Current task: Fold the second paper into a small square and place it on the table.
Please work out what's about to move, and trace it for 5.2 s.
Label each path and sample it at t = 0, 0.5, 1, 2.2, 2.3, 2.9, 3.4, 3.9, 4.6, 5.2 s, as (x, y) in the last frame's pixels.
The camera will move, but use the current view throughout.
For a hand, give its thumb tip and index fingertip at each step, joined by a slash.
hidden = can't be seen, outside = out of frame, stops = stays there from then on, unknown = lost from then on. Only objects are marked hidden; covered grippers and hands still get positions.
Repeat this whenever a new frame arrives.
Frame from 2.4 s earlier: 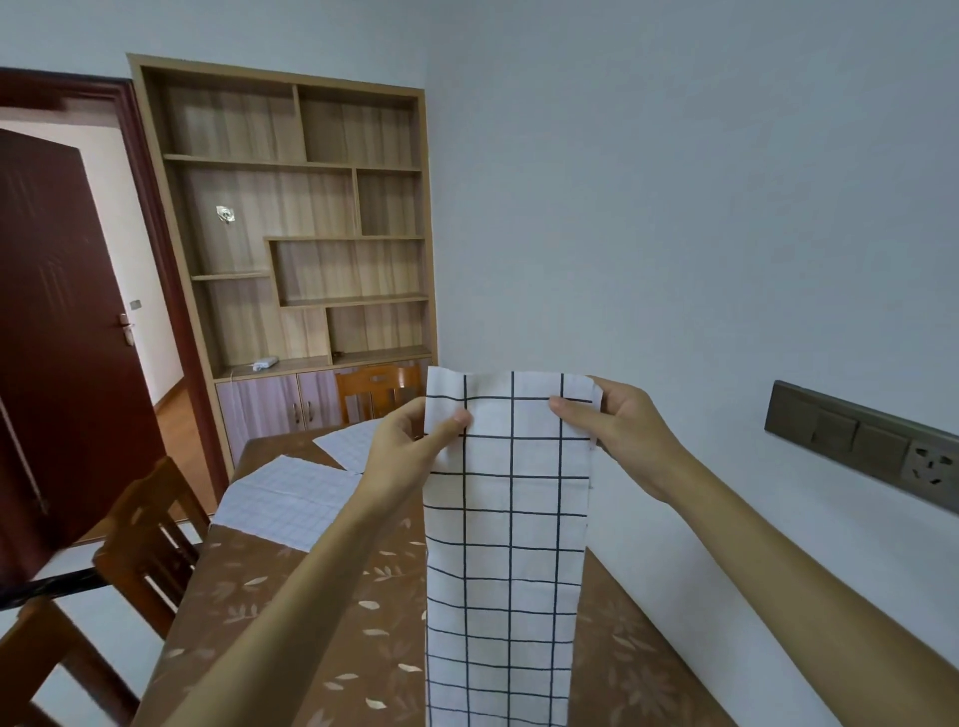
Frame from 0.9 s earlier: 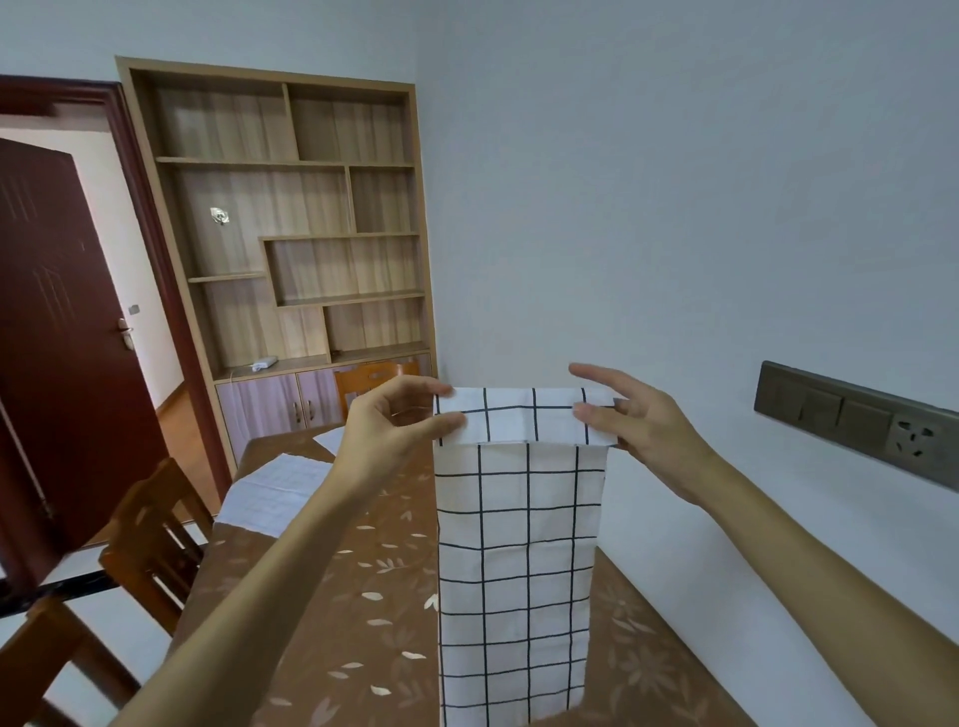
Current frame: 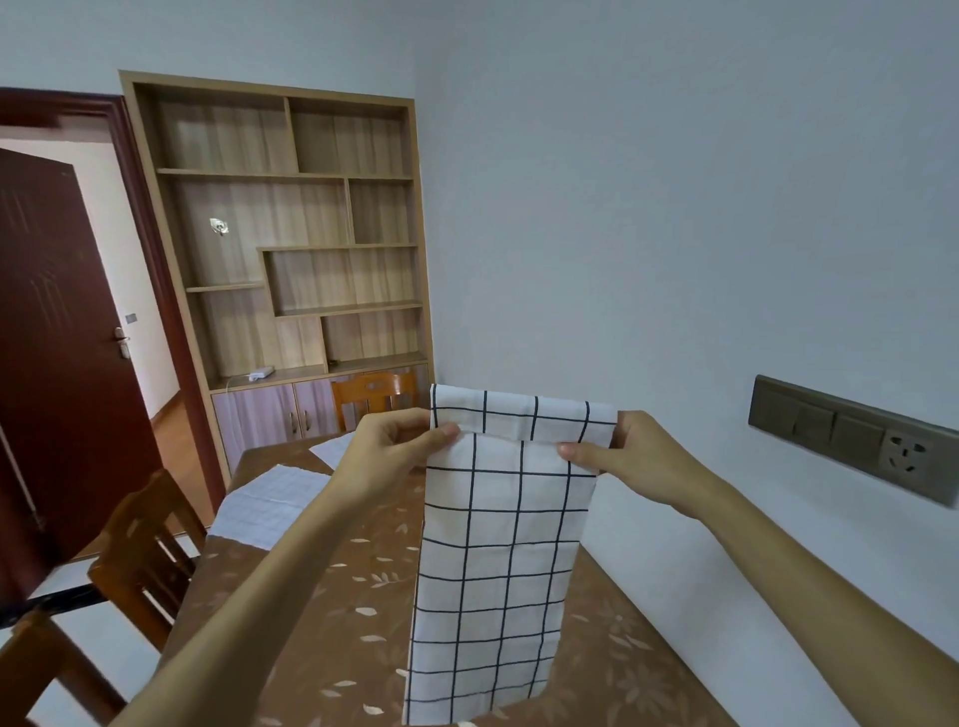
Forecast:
white grid-patterned cloth sheet: (502, 543) (522, 544) (516, 562) (518, 550) (520, 551) (518, 564) (503, 542) (523, 511) (503, 544) (493, 518)
left hand: (458, 423)/(454, 441) (457, 424)/(454, 438) (421, 425)/(453, 424) (463, 452)/(471, 427) (460, 446)/(472, 426) (436, 458)/(459, 443) (439, 450)/(444, 441) (446, 450)/(449, 434) (398, 447)/(430, 446) (426, 446)/(421, 412)
right hand: (562, 446)/(555, 428) (577, 431)/(564, 419) (598, 431)/(573, 431) (568, 436)/(562, 421) (568, 434)/(563, 418) (593, 453)/(566, 446) (598, 428)/(568, 439) (561, 441)/(552, 428) (592, 442)/(553, 445) (550, 465)/(536, 451)

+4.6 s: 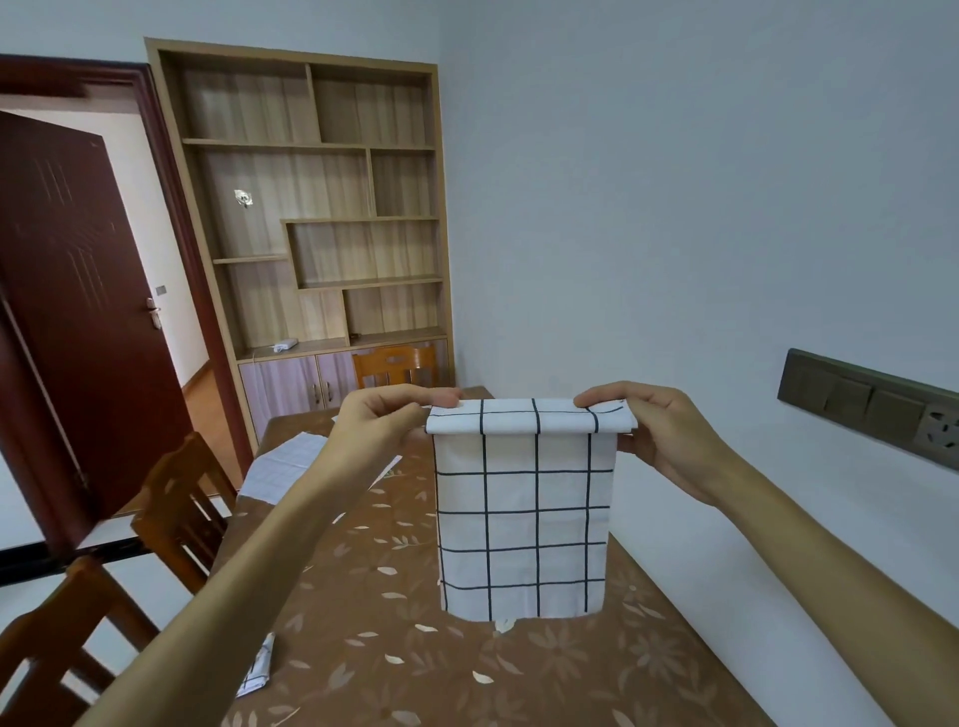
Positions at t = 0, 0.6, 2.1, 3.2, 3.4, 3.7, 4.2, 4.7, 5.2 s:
white grid-patterned cloth sheet: (526, 502) (517, 477) (523, 462) (536, 455) (524, 444) (524, 440) (534, 443) (517, 446) (525, 448)
left hand: (424, 407)/(455, 407) (452, 404)/(447, 373) (458, 411)/(450, 363) (433, 410)/(464, 421) (450, 421)/(457, 400) (456, 417)/(446, 376) (475, 468)/(468, 420) (443, 435)/(464, 444) (514, 481)/(503, 466)
right hand: (617, 408)/(578, 409) (574, 428)/(560, 414) (574, 412)/(563, 405) (618, 418)/(592, 417) (618, 381)/(581, 380) (570, 432)/(556, 418) (583, 416)/(570, 410) (606, 414)/(576, 426) (551, 426)/(538, 405)

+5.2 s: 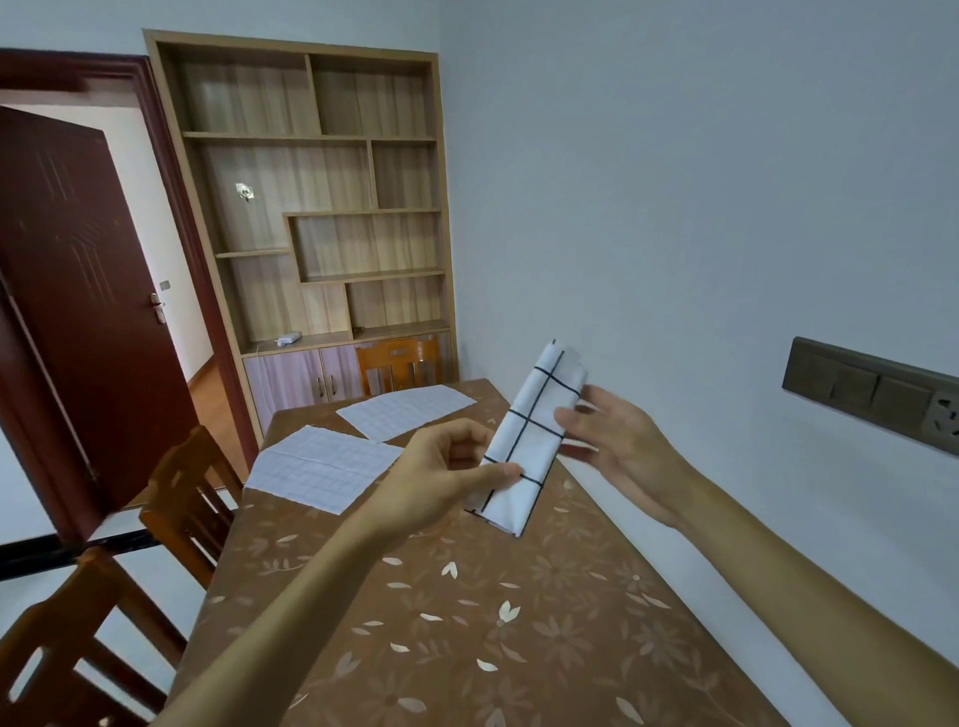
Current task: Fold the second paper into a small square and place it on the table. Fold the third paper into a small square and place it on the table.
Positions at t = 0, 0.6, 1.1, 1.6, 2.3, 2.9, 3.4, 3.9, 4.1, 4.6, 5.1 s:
white grid-patterned cloth sheet: (527, 438) (528, 465) (537, 504) (519, 525) (495, 641) outside outside outside stops
left hand: (516, 470)/(506, 455) (508, 461)/(508, 449) (506, 479)/(511, 480) (506, 490)/(508, 500) (467, 618)/(461, 655) outside outside outside outside outside outside
right hand: (553, 416)/(541, 395) (536, 469)/(522, 448) (559, 452)/(528, 462) (521, 514)/(517, 528) (503, 623)/(503, 644) outside outside outside outside outside outside

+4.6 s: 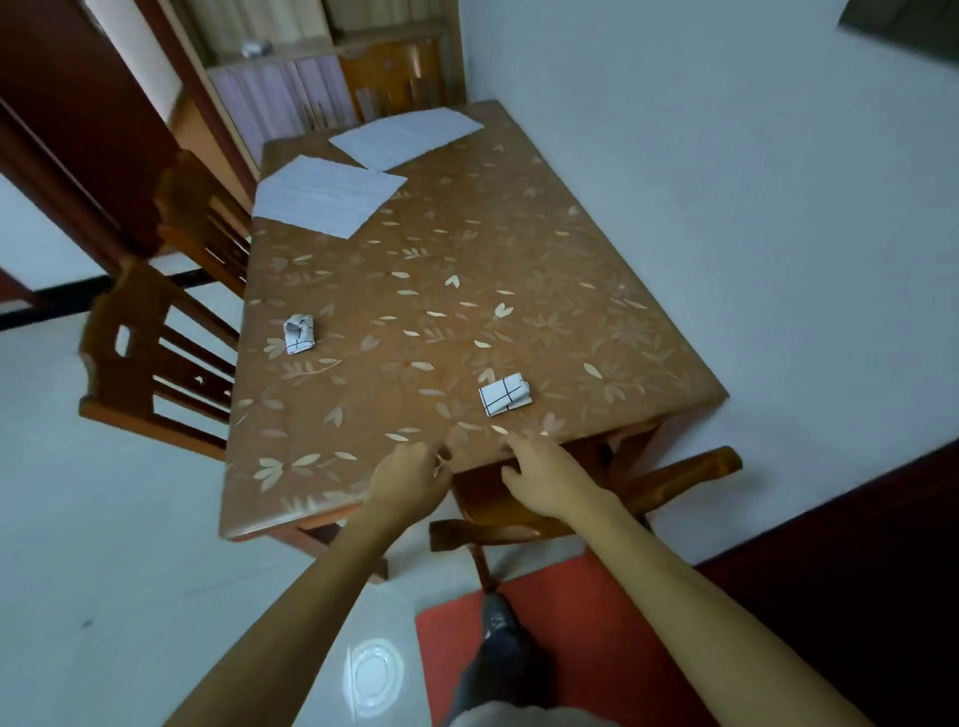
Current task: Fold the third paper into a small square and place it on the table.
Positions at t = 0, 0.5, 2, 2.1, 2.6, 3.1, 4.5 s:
left hand: (444, 461)/(447, 452) (313, 550)/(323, 537) outside outside (28, 226)/(42, 226) (46, 185)/(58, 188) (257, 193)/(254, 194)
right hand: (508, 465)/(501, 446) (399, 530)/(391, 504) (4, 318)/(15, 300) (15, 299)/(26, 285) (52, 230)/(67, 221) (66, 184)/(84, 190) (241, 210)/(246, 208)

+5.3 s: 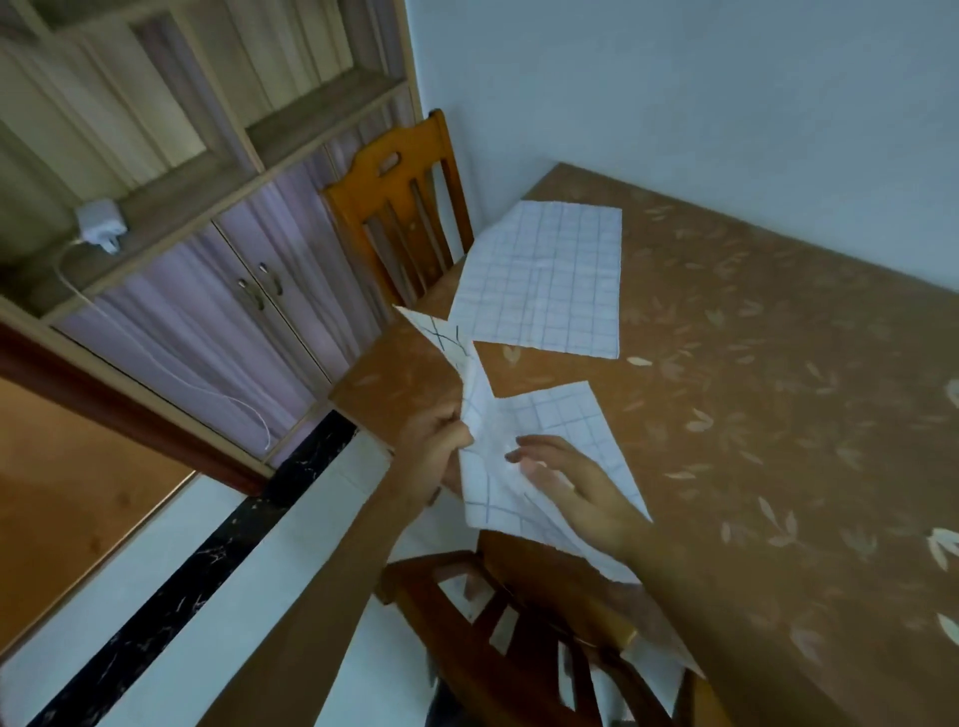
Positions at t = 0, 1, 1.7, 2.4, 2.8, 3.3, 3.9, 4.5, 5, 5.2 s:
white grid-patterned cloth sheet: (532, 457) (601, 349) (628, 369) (693, 404) (679, 406) (695, 402) (702, 367) (788, 376) (751, 412) (720, 389)
left hand: (472, 435)/(474, 434) (672, 263)/(634, 235) (769, 158)/(799, 169) (878, 281)/(859, 244) (856, 279)/(851, 210) (894, 266)/(878, 164) (915, 188)/(909, 102) (935, 236)/outside (850, 183)/outside (930, 228)/(931, 188)
right hand: (524, 459)/(507, 460) (641, 254)/(672, 223) (872, 255)/(773, 247) (952, 306)/outside outside outside outside outside outside outside

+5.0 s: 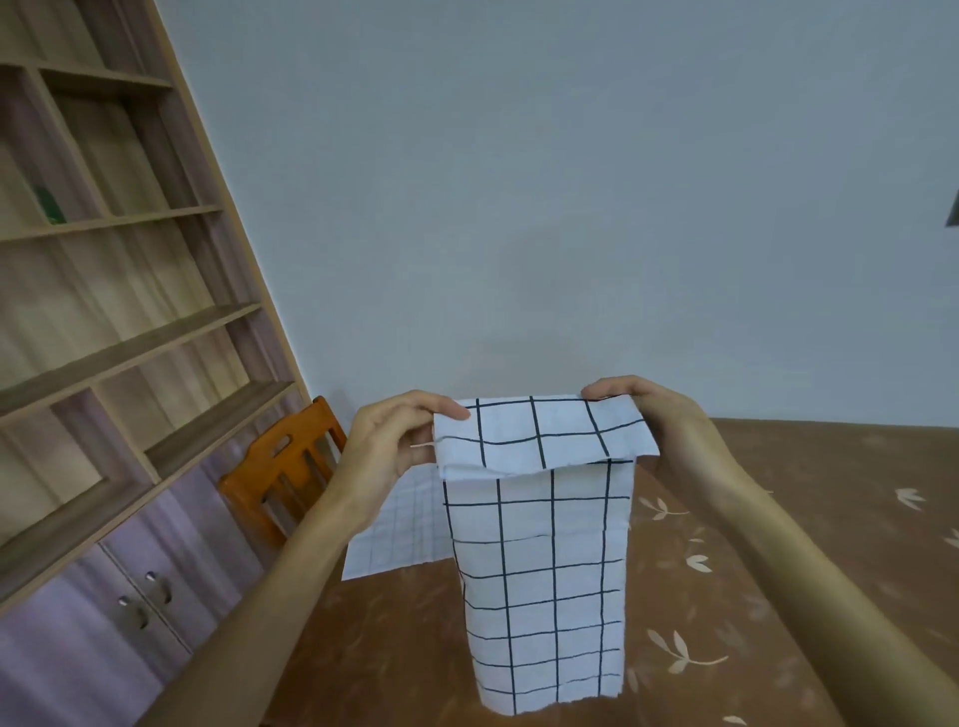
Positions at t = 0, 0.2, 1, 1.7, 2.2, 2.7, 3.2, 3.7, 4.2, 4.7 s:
white grid-patterned cloth sheet: (542, 540) (517, 529) (517, 501) (488, 523) (510, 495) (523, 559) (508, 499) (534, 513) (520, 526) (507, 519)
left hand: (430, 408)/(466, 418) (457, 418)/(456, 403) (447, 438)/(452, 415) (428, 441)/(427, 420) (441, 447)/(455, 433) (425, 448)/(451, 431) (441, 436)/(440, 407) (463, 468)/(468, 425) (432, 456)/(444, 441) (435, 454)/(436, 432)
right hand: (620, 402)/(585, 403) (615, 368)/(571, 374) (561, 431)/(554, 417) (585, 400)/(553, 392) (546, 437)/(538, 429) (588, 438)/(565, 426) (582, 413)/(567, 388) (573, 433)/(563, 424) (591, 449)/(571, 434) (598, 430)/(567, 416)

